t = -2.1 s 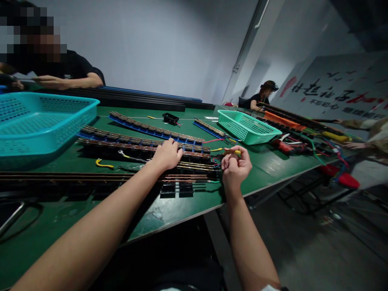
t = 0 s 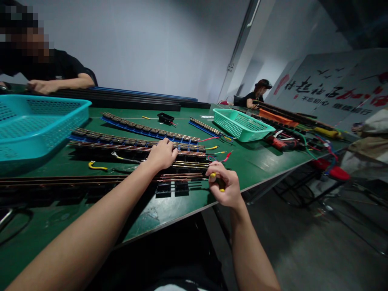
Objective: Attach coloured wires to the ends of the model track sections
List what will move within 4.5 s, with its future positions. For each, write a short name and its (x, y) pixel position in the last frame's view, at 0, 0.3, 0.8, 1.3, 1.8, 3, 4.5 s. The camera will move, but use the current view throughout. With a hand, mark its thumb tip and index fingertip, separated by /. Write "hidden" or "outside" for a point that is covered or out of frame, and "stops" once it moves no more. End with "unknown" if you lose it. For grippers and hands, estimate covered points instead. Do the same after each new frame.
yellow and black handled pliers: (215, 179) (231, 171) (249, 190) (233, 188) (221, 207) (212, 129) (226, 135)
right hand: (213, 185)/(206, 178) (229, 176)/(234, 169) (254, 207)/(267, 190) (235, 201)/(242, 188) (218, 217)/(212, 218) (209, 133)/(210, 120) (225, 139)/(229, 125)

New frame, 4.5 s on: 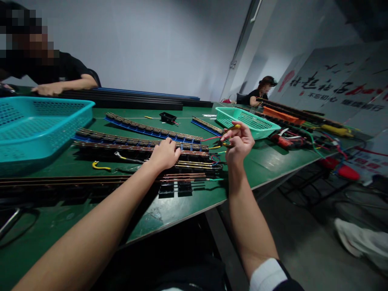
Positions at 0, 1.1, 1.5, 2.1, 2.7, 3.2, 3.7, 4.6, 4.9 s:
yellow and black handled pliers: (230, 133) (216, 138) (236, 147) (213, 159) (216, 162) (224, 160) (243, 162) (228, 181) (236, 172)
right hand: (229, 138)/(233, 124) (214, 139)/(211, 133) (236, 153)/(242, 136) (210, 165)/(204, 156) (213, 165)/(207, 159) (220, 161)/(218, 153) (243, 169)/(260, 153) (225, 186)/(217, 182) (237, 179)/(240, 172)

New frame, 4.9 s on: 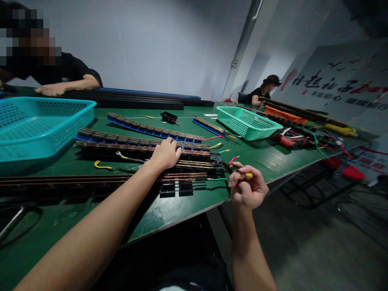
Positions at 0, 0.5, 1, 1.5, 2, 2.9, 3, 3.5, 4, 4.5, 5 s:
yellow and black handled pliers: (238, 172) (260, 197) (240, 189) (236, 196) (253, 152) (212, 129) (212, 129) (211, 130) (231, 136) (222, 137) (215, 143)
right hand: (238, 179)/(241, 172) (270, 219)/(286, 198) (244, 201)/(252, 191) (241, 206)/(242, 203) (262, 157)/(275, 137) (211, 131)/(210, 121) (211, 133)/(208, 125) (209, 133)/(207, 125) (230, 142)/(237, 124) (221, 139)/(220, 131) (214, 146)/(208, 140)

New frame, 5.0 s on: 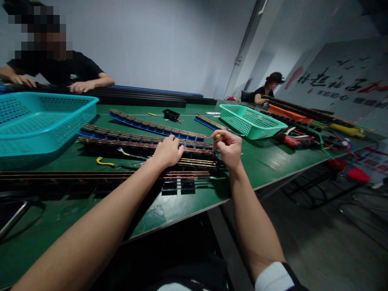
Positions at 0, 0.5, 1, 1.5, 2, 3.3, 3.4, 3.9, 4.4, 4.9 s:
yellow and black handled pliers: (218, 141) (215, 140) (245, 146) (230, 152) (214, 164) (245, 165) (245, 166) (234, 171) (229, 181) (241, 174)
right hand: (217, 144)/(211, 138) (214, 143)/(208, 139) (247, 150)/(256, 134) (229, 158)/(227, 147) (213, 169)/(204, 164) (249, 171)/(257, 159) (249, 171)/(254, 160) (232, 183)/(233, 178) (229, 197)/(228, 188) (239, 202)/(237, 182)

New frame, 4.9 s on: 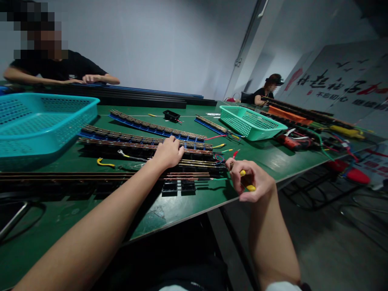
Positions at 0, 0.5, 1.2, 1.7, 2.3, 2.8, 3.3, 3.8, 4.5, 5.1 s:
yellow and black handled pliers: (241, 175) (249, 167) (253, 180) (245, 190) (238, 198) (239, 189) (267, 161) (222, 122) (222, 124) (218, 126)
right hand: (239, 203)/(238, 184) (249, 170)/(257, 170) (250, 194)/(269, 178) (265, 202)/(262, 182) (233, 213)/(233, 208) (240, 211)/(240, 198) (251, 166)/(287, 158) (216, 128)/(225, 113) (217, 130)/(225, 116) (214, 131)/(217, 120)

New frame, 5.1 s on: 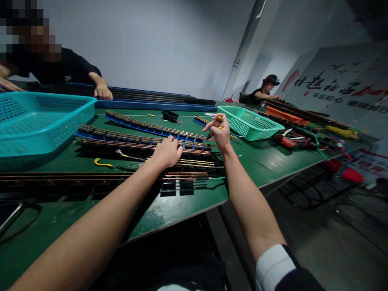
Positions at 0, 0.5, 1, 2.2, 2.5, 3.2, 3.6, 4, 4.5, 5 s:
yellow and black handled pliers: (216, 126) (205, 137) (217, 127) (219, 134) (201, 148) (221, 135) (235, 139) (239, 144) (231, 156) (230, 154)
right hand: (212, 131)/(215, 120) (207, 144)/(200, 139) (213, 132)/(212, 118) (215, 136)/(213, 130) (201, 155)/(194, 152) (214, 134)/(217, 127) (231, 142)/(239, 128) (239, 152)/(245, 134) (222, 162)/(229, 145) (225, 159)/(228, 147)

